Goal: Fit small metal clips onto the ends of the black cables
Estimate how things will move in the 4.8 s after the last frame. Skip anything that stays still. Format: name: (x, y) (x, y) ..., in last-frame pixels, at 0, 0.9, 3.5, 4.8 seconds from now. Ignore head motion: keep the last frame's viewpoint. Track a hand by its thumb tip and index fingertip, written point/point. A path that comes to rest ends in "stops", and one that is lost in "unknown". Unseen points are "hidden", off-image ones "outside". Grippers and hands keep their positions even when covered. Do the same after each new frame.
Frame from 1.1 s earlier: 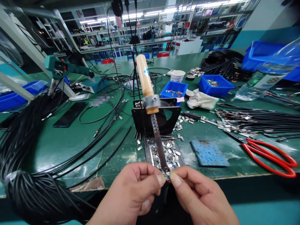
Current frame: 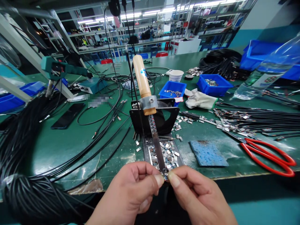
cable end with small metal connector: (165, 176) (165, 176) (170, 206) (167, 184)
left hand: (167, 176)/(156, 184) (170, 176)/(157, 185) (171, 209)/(159, 211) (169, 184)/(158, 192)

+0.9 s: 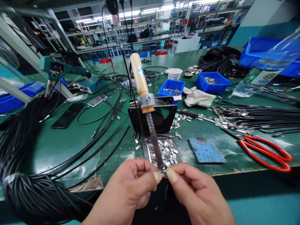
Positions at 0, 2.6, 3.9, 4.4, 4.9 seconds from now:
cable end with small metal connector: (164, 173) (168, 202) (165, 181) (165, 180) (165, 177)
left hand: (167, 172)/(156, 182) (169, 204)/(157, 207) (166, 180)/(157, 189) (167, 179)/(157, 189) (165, 175)/(155, 185)

